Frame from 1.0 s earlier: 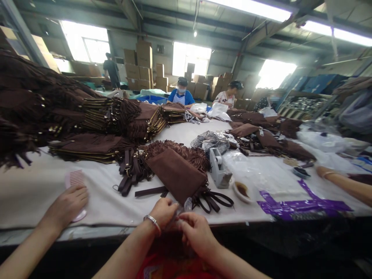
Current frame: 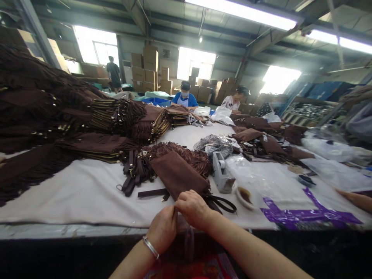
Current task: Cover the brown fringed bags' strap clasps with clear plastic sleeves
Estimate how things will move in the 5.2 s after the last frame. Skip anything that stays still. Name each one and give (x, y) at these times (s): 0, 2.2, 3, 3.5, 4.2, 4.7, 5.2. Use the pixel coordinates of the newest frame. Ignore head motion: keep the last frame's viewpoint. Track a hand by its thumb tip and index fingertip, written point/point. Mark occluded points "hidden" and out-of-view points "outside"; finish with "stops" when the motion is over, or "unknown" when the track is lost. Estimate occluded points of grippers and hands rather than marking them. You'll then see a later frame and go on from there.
brown fringed bag: (178, 175) hidden (178, 179) (178, 181) (178, 184) stops
small clear plastic sleeve: (177, 217) hidden (177, 218) (176, 223) (178, 228) (180, 245) (183, 246)
right hand: (178, 209)/(179, 209) (231, 189)/(229, 192) (178, 220)/(183, 225) (182, 227)/(179, 232) (183, 229)/(185, 240) (181, 227)/(183, 235) (180, 229)/(183, 238)

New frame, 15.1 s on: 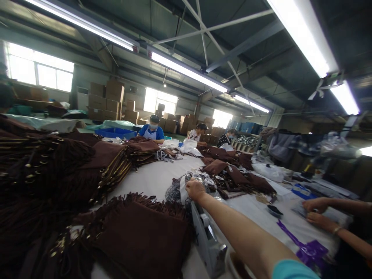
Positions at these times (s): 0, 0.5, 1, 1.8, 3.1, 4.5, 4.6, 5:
brown fringed bag: (142, 236) (142, 236) (149, 242) (159, 248) (158, 247) (158, 246) (158, 247) (154, 240)
long clear plastic sleeve: hidden (191, 183) outside outside outside outside outside outside
right hand: (187, 188)/(187, 189) (195, 185)/(194, 187) unknown

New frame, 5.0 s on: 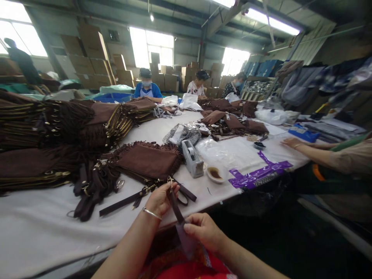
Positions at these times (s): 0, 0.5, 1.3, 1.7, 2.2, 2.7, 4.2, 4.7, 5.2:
long clear plastic sleeve: (187, 239) (187, 221) (188, 204) (182, 204) (176, 204) (181, 205) (188, 211) (186, 208) (181, 216)
left hand: (172, 182)/(174, 184) (171, 184)/(173, 184) (169, 188)/(170, 186) (167, 187)/(167, 188) (165, 184)/(165, 188) (167, 180)/(171, 186) (176, 178)/(175, 182) (169, 181)/(170, 182) (172, 191)/(175, 191)
right hand: (184, 228)/(185, 231) (174, 186)/(173, 193) (168, 178)/(169, 181) (168, 178)/(167, 179) (168, 181)/(167, 179) (168, 175)/(169, 178) (180, 203)/(184, 208) (183, 208)/(186, 214) (178, 216)/(180, 222)

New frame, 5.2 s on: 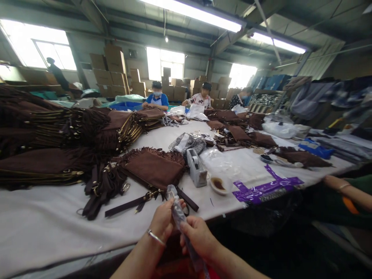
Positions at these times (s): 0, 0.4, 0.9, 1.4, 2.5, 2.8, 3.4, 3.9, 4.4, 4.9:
brown fringed bag: (154, 169) (154, 169) (153, 170) (153, 171) (152, 172) (153, 173) (152, 173) (152, 173) (151, 173) (150, 176)
long clear plastic sleeve: (183, 223) (181, 223) (180, 225) (171, 228) (164, 228) (164, 223) (164, 212) (164, 204) (163, 206) (157, 214)
left hand: (175, 197)/(178, 197) (173, 198)/(179, 202) (175, 199)/(175, 201) (174, 203)/(173, 208) (166, 210)/(170, 218) (166, 211)/(170, 219) unknown
right hand: (179, 222)/(181, 229) (179, 223)/(181, 231) (179, 239)/(182, 247) (182, 221)/(171, 215) (170, 210)/(169, 213) (166, 212)/(164, 215) (200, 166)/(201, 168) (204, 178)/(202, 181) (183, 201)/(183, 207) (161, 216)/(160, 222)

